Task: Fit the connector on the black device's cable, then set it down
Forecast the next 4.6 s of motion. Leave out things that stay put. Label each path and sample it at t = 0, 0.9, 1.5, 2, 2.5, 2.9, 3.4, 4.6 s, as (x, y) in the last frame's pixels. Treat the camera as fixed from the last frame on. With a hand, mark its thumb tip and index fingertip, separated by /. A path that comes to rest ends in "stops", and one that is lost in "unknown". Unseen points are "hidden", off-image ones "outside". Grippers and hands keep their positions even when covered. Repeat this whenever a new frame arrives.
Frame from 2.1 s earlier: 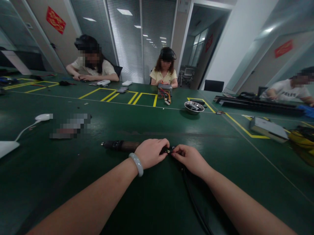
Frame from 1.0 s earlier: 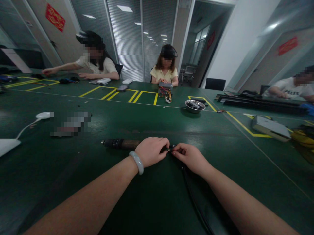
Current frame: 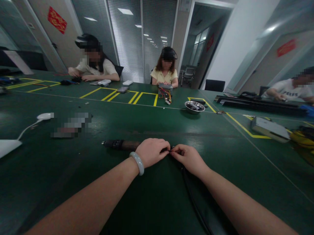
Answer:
black electric screwdriver with cable: (135, 146) (135, 146) (135, 145) (136, 145) (135, 146) (135, 147) (127, 170) (126, 170)
left hand: (169, 152)/(170, 150) (170, 152)/(170, 150) (170, 152)/(170, 150) (170, 152)/(170, 151) (169, 153)/(171, 151) (170, 154)/(171, 152) (169, 180)/(170, 178) (167, 184)/(170, 175)
right hand: (173, 153)/(172, 154) (173, 154)/(172, 154) (174, 154)/(172, 155) (173, 154)/(171, 154) (173, 154)/(172, 155) (174, 155)/(173, 155) (174, 180)/(173, 180) (172, 178)/(173, 178)

